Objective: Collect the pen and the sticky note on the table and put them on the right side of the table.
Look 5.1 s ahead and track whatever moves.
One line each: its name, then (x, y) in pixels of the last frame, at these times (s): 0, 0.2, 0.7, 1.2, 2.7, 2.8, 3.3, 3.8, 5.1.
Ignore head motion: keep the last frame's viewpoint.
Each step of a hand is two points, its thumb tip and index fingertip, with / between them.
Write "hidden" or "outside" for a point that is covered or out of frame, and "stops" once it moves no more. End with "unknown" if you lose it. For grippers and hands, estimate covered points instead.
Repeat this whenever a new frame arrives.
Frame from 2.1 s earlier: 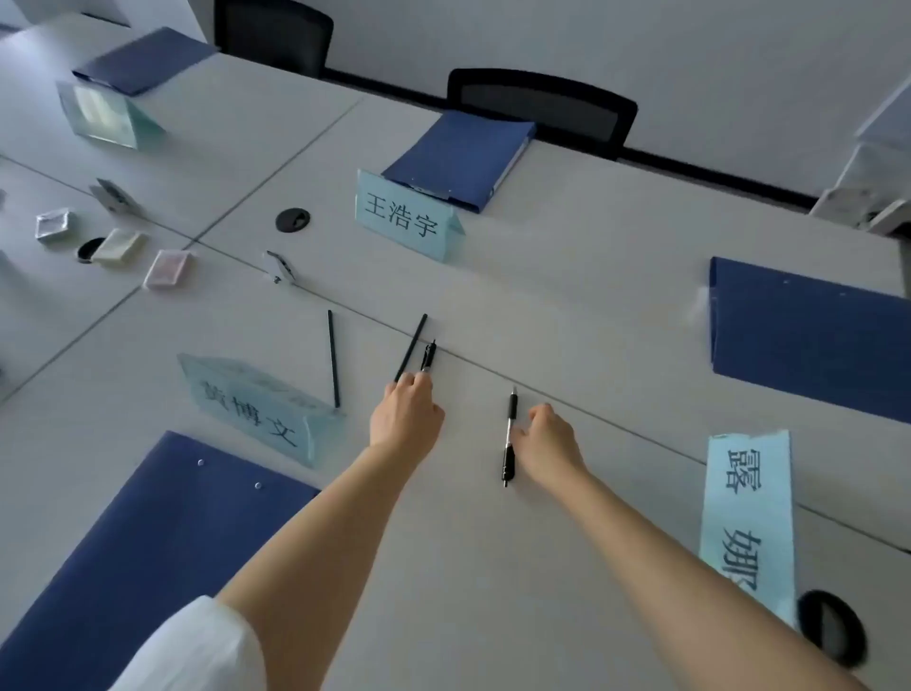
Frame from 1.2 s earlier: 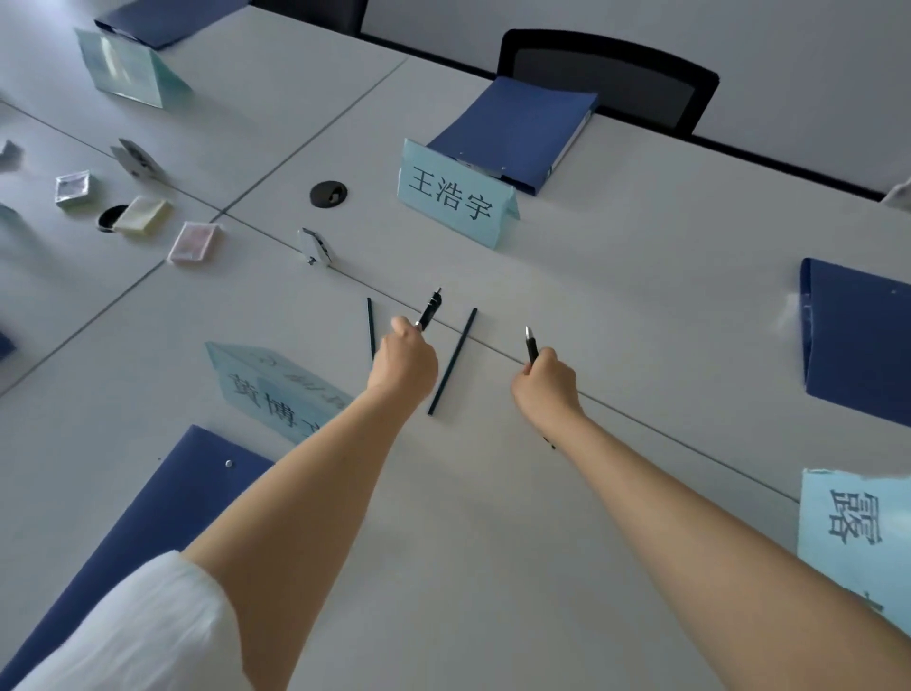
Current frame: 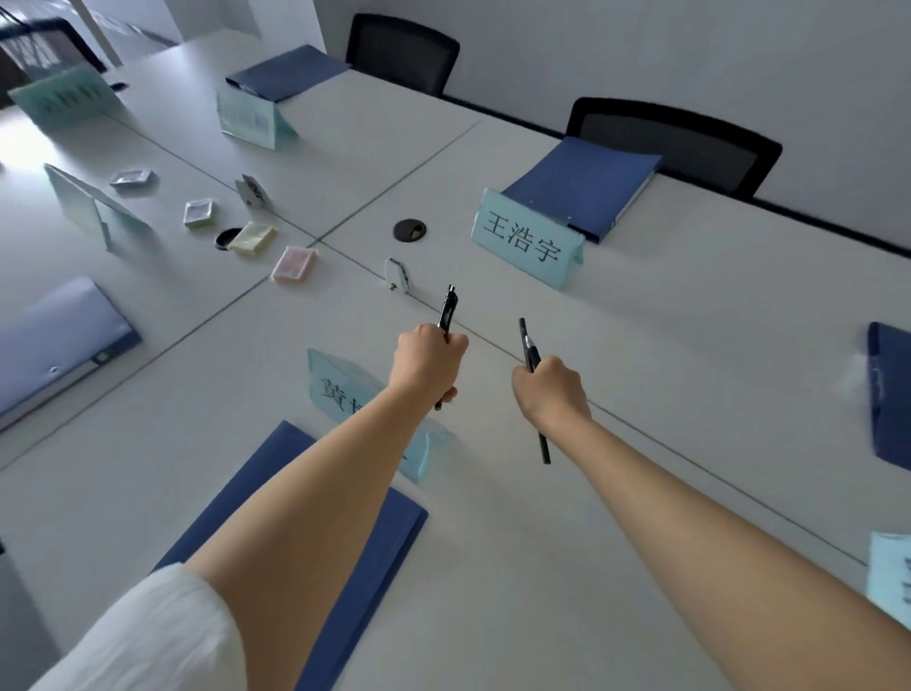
black gel pen: (447, 316) (392, 351) outside outside outside outside (48, 189) (227, 197) (156, 157)
black gel pen with clear barrel: (532, 359) (499, 378) outside outside outside outside (146, 232) (304, 235) (200, 179)
dark green pencil: (444, 346) (393, 384) outside outside outside outside (56, 184) (230, 189) (160, 148)
dark green pencil: (535, 390) (502, 417) outside outside outside outside (101, 237) (292, 213) (182, 154)
yellow sticky note pad: (252, 238) (252, 238) (252, 238) (252, 238) (252, 238) (252, 238) (252, 238) (254, 237) (183, 185)
pink sticky note pad: (293, 264) (293, 264) (293, 264) (293, 264) (293, 264) (293, 264) (293, 264) (292, 264) (205, 191)
left hand: (447, 342)/(445, 359) (393, 375)/(397, 395) outside outside outside outside (53, 216)/(31, 212) (222, 217)/(217, 214) (158, 176)/(144, 165)
right hand: (529, 372)/(532, 381) (494, 384)/(496, 403) outside outside outside outside (130, 247)/(134, 251) (282, 245)/(308, 254) (177, 173)/(208, 200)

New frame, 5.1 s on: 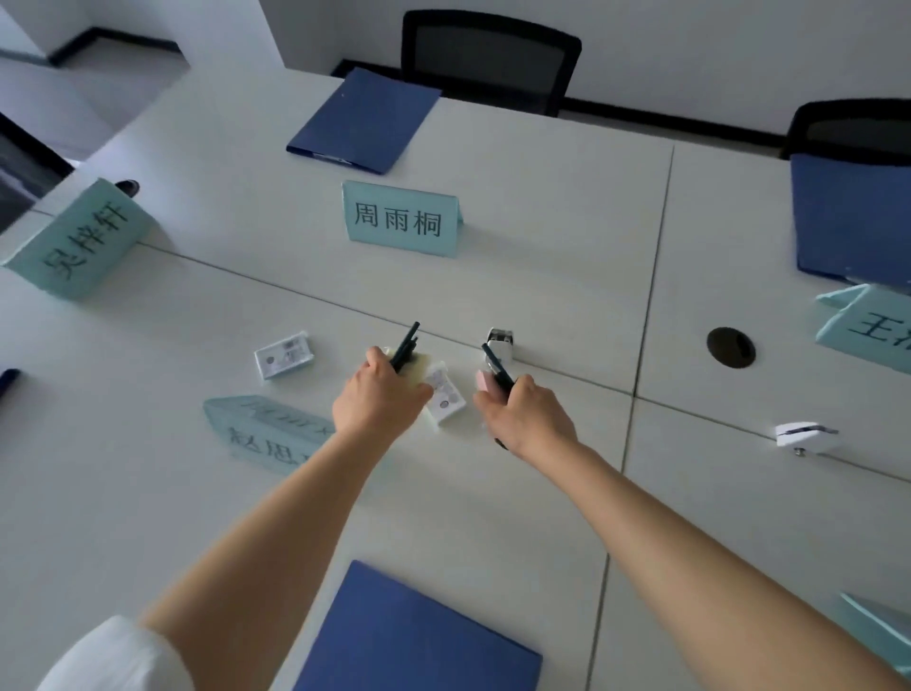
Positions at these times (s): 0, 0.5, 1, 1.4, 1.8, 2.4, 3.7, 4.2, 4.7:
black gel pen: (403, 355) (296, 326) (310, 340) (317, 305) (370, 440) outside hidden outside outside
black gel pen with clear barrel: (501, 379) (443, 367) (437, 378) (455, 382) (514, 491) outside hidden hidden outside
dark green pencil: (406, 341) (301, 312) (317, 331) (323, 290) (375, 421) outside hidden outside outside
dark green pencil: (492, 360) (436, 352) (433, 362) (451, 364) (511, 463) outside hidden hidden outside
yellow sticky note pad: (414, 369) (303, 342) (310, 353) (325, 317) (388, 450) outside hidden outside outside
pink sticky note pad: (487, 383) (436, 378) (431, 392) (439, 393) (491, 501) outside hidden hidden outside
clear pack of bluish sticky notes: (283, 355) (287, 354) (291, 354) (311, 328) (393, 493) outside hidden hidden outside
clear pack of greenish sticky notes: (441, 396) (441, 396) (427, 403) (428, 405) (470, 515) outside hidden hidden outside
left hand: (421, 385)/(387, 372) (307, 353)/(277, 324) (301, 370)/(286, 333) (329, 340)/(296, 306) (394, 484)/(361, 471) outside unknown
right hand: (480, 386)/(511, 402) (426, 377)/(466, 367) (419, 406)/(456, 377) (425, 409)/(467, 395) (452, 533)/(511, 498) outside unknown

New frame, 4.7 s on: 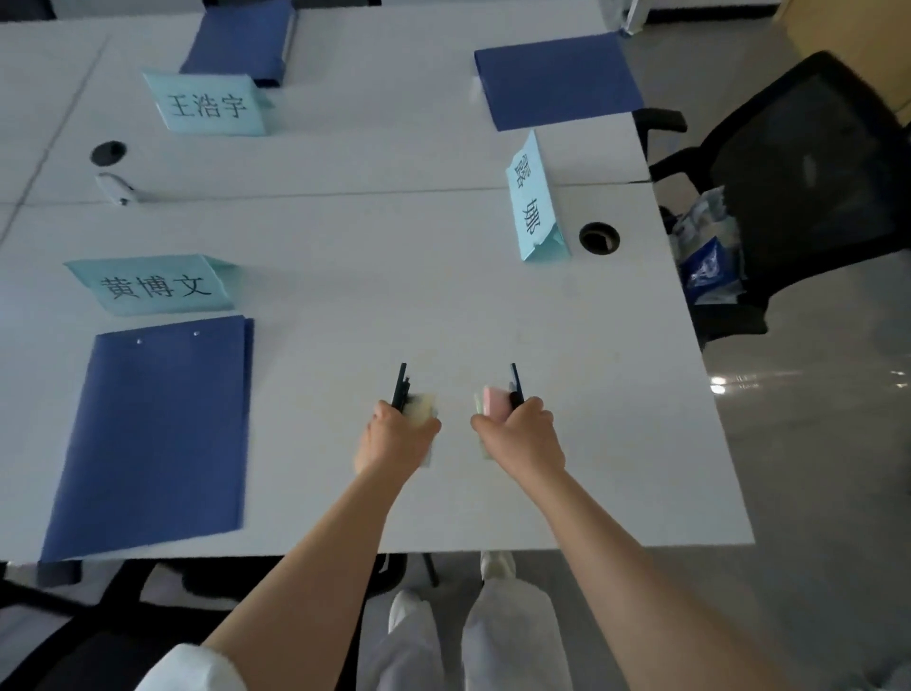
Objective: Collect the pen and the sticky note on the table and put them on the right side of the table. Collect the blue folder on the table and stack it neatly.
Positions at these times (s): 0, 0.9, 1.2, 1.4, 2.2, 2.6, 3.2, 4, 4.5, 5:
black gel pen: (401, 396) (378, 397) (379, 382) (383, 389) (473, 383) (479, 402) stops
black gel pen with clear barrel: (515, 399) (464, 384) (500, 379) (516, 380) (494, 401) stops
dark green pencil: (400, 380) (376, 381) (382, 364) (385, 370) (482, 385) (474, 400) stops
dark green pencil: (515, 380) (460, 370) (496, 359) (512, 362) (502, 400) stops
yellow sticky note pad: (419, 412) (400, 409) (400, 399) (397, 395) stops
pink sticky note pad: (497, 405) (444, 400) stops
clear pack of bluish sticky notes: (426, 447) (407, 440) (413, 435) (413, 433) (395, 436) stops
clear pack of greenish sticky notes: (483, 426) (432, 419) (448, 430) (448, 430) (448, 430) (448, 430) (448, 430) (448, 430) (448, 430) hidden
blue folder: (157, 432) (157, 432) (157, 432) (157, 432) (157, 432) (157, 432) (157, 432) (179, 440) (133, 499) outside
left hand: (430, 418)/(393, 417) (400, 394)/(375, 405) (383, 400)/(370, 396) (388, 404)/(376, 402) (476, 396)/(471, 393) (392, 423)/(404, 421) (122, 490)/(142, 490) (73, 500)/(86, 511) outside/(2, 592) outside
right hand: (481, 417)/(520, 413) (432, 389)/(469, 396) (498, 386)/(501, 392) (516, 388)/(515, 394) (523, 377)/(517, 389) (505, 388)/(508, 393) (307, 414)/(301, 426) (240, 475)/(233, 478) (178, 533)/(200, 535) outside

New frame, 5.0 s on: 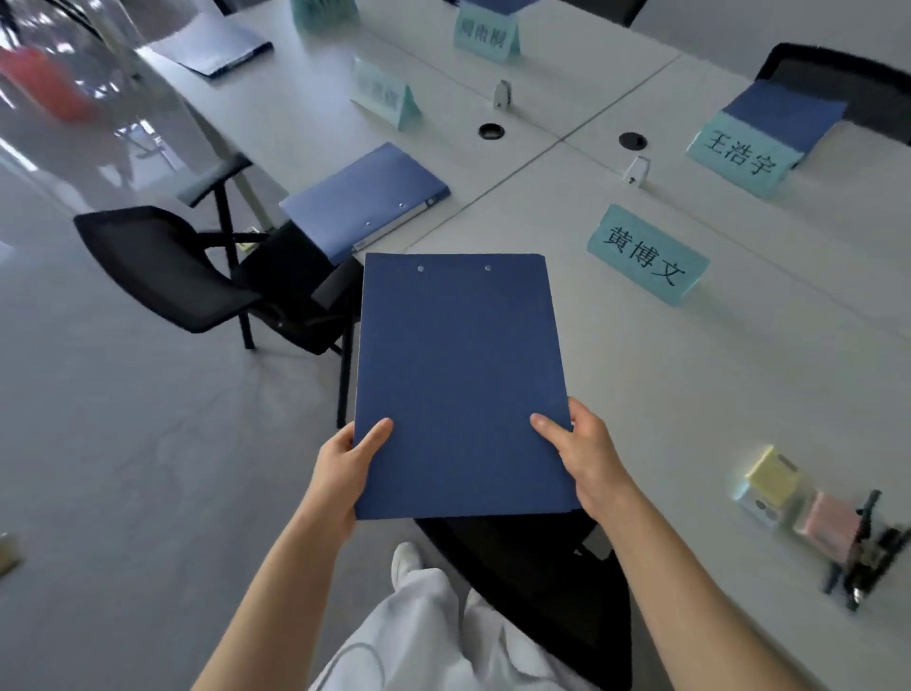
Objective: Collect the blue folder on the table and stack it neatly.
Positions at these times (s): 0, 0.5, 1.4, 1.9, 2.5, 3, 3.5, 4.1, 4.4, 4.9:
blue folder: (463, 382) (271, 374) (153, 233) (164, 220) (152, 219) (112, 221) outside outside outside hidden
blue folder: (366, 199) (366, 199) (366, 199) (373, 201) (346, 172) (209, 143) (17, 200) outside outside outside
left hand: (391, 418)/(395, 422) (188, 401)/(209, 408) (78, 227)/(103, 242) (102, 202)/(119, 220) (95, 201)/(112, 217) (39, 190)/(74, 214) outside outside outside outside
right hand: (532, 416)/(530, 400) (330, 370)/(324, 356) (292, 237)/(303, 255) (331, 229)/(340, 247) (311, 186)/(316, 194) (214, 157)/(213, 159) (44, 178)/(63, 187) outside outside outside

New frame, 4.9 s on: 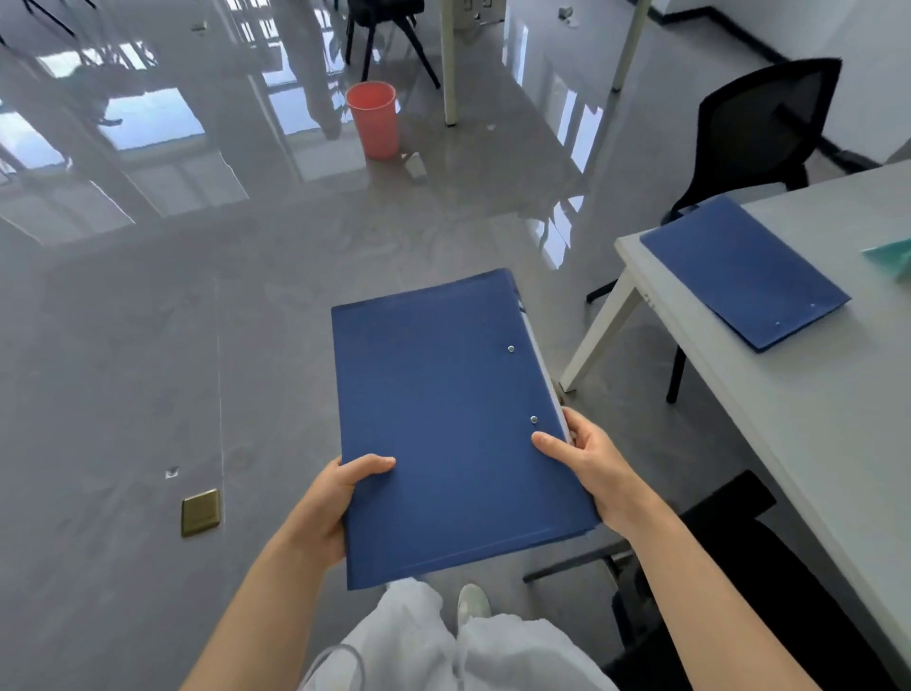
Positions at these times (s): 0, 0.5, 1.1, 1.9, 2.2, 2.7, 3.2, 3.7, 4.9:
blue folder: (453, 425) (438, 214) (537, 93) (611, 17) (639, 17) (651, 29) (639, 37) (639, 23) outside
blue folder: (744, 271) (744, 271) (744, 271) (744, 271) (737, 271) (707, 258) (719, 261) (750, 132) (611, 12)
left hand: (398, 465)/(406, 453) (404, 241)/(411, 258) (504, 119)/(505, 137) (585, 44)/(584, 60) (612, 43)/(610, 61) (625, 54)/(621, 73) (618, 59)/(613, 77) (624, 41)/(618, 60) outside
right hand: (531, 435)/(529, 413) (509, 267)/(510, 268) (615, 219)/(604, 226) (652, 212)/(627, 232) (660, 219)/(633, 225) (617, 221)/(616, 213) (651, 209)/(656, 219) (686, 94)/(693, 92) (632, 10)/(627, 25)

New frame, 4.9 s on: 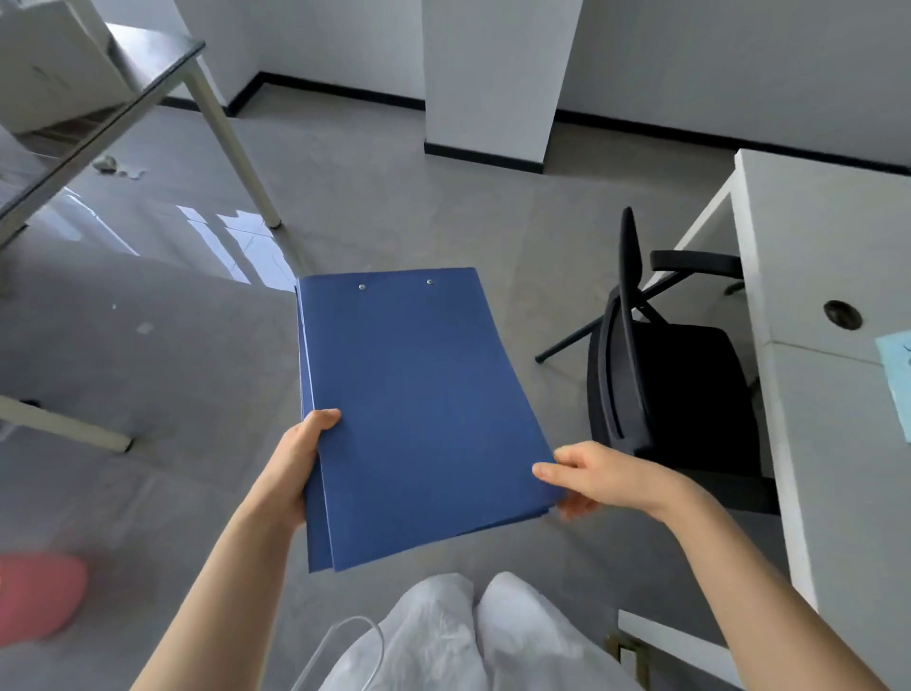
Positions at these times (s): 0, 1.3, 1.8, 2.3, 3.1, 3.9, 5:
blue folder: (423, 413) (516, 131) (583, 87) (661, 55) (795, 38) outside outside
left hand: (340, 413)/(361, 419) (489, 71)/(490, 90) (570, 17)/(568, 34) outside/(658, 2) outside outside outside
right hand: (532, 467)/(544, 491) (564, 101)/(566, 110) (626, 49)/(629, 60) (711, 20)/(714, 35) (840, 4)/(839, 21) outside outside

